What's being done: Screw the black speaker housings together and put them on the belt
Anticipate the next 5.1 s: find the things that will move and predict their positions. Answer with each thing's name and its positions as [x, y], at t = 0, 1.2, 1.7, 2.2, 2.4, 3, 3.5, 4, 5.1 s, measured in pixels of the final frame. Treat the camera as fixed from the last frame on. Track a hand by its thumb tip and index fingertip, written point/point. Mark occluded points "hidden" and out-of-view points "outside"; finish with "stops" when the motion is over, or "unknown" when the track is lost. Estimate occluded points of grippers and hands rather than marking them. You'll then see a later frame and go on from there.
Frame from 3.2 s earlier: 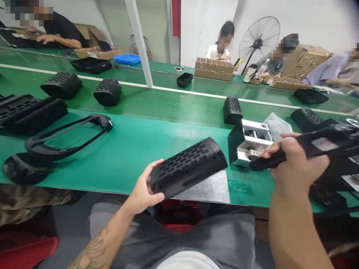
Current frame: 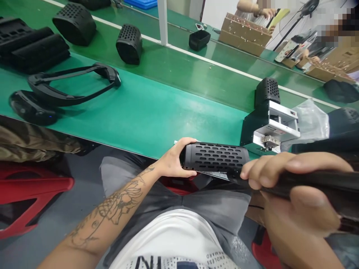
black perforated speaker housing: [215, 158] [216, 159] [215, 157] [215, 158] [209, 157] [209, 158] [209, 157] [209, 161] [207, 150]
black electric screwdriver: [311, 188] [289, 177] [344, 142] [280, 189] [249, 172] [218, 174] [235, 179] outside [342, 168]
left hand: [196, 175]/[196, 142] [195, 174]/[199, 140] [193, 174]/[196, 138] [195, 175]/[199, 137] [197, 176]/[200, 138] [199, 176]/[202, 139] [199, 175]/[200, 140] [198, 206]/[212, 200] [213, 164]/[221, 139]
right hand: [294, 195]/[292, 175] [310, 177]/[294, 166] [329, 127]/[334, 133] [272, 205]/[268, 178] [222, 179]/[222, 161] [198, 180]/[202, 168] [203, 191]/[208, 176] [338, 120]/[325, 128] [301, 164]/[298, 157]

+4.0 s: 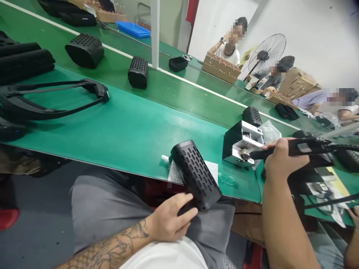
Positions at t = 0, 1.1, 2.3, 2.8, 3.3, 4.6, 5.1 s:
black perforated speaker housing: [196, 174] [194, 164] [196, 164] [202, 167] stops
black electric screwdriver: [297, 148] [283, 172] [261, 172] [292, 152] hidden hidden [295, 154]
left hand: [186, 225]/[199, 214] [200, 177]/[206, 153] [200, 176]/[207, 153] [205, 182]/[213, 155] [196, 181]/[206, 155] [197, 182]/[209, 155] [199, 180]/[208, 159]
right hand: [284, 138]/[278, 143] [261, 171]/[259, 166] [251, 176]/[252, 171] [277, 143]/[278, 148] unknown

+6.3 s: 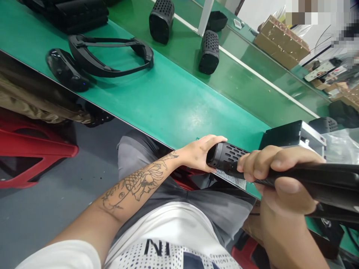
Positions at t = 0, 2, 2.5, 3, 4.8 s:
black perforated speaker housing: [231, 159] [292, 96] stops
black perforated speaker housing: [209, 52] [223, 52] [233, 107] [246, 167] [250, 165]
black electric screwdriver: [306, 182] hidden hidden outside outside
left hand: [215, 172]/[228, 141] [230, 68]/[214, 46] [213, 120]/[215, 86] [205, 169]/[228, 149] [209, 171]/[228, 143]

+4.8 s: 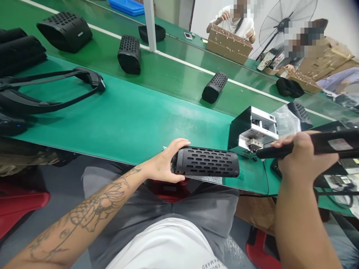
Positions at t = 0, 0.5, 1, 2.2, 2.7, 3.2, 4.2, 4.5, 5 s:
black electric screwdriver: [314, 146] [313, 146] [290, 195] [263, 177] [311, 142] [258, 187] [218, 175] [245, 176] [317, 141]
left hand: [181, 178]/[192, 145] [186, 178]/[189, 144] [186, 177]/[189, 145] [187, 178]/[190, 146] [186, 177]/[188, 146] [188, 178]/[189, 146] [191, 181]/[192, 145] [191, 181]/[190, 149] [195, 216]/[215, 214]
right hand: [295, 134]/[297, 142] [296, 133]/[300, 137] [299, 205]/[293, 186] [268, 184]/[262, 173] [294, 133]/[295, 135] [266, 198]/[256, 174] [187, 186]/[195, 173] [258, 180]/[253, 162] [301, 132]/[296, 137]

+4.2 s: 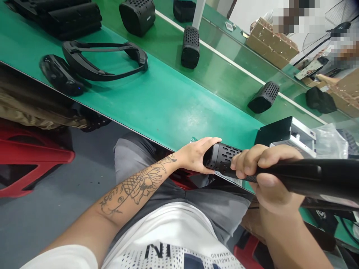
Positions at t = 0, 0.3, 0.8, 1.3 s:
black perforated speaker housing: [227, 159] [233, 160] [225, 159] [227, 151]
black electric screwdriver: [303, 176] [357, 184] outside outside
left hand: [213, 174]/[223, 141] [213, 174]/[219, 144] [208, 206]/[232, 210] [226, 164]/[242, 146]
right hand: [256, 178]/[261, 169] outside/[356, 173] [351, 155]/[342, 158] outside

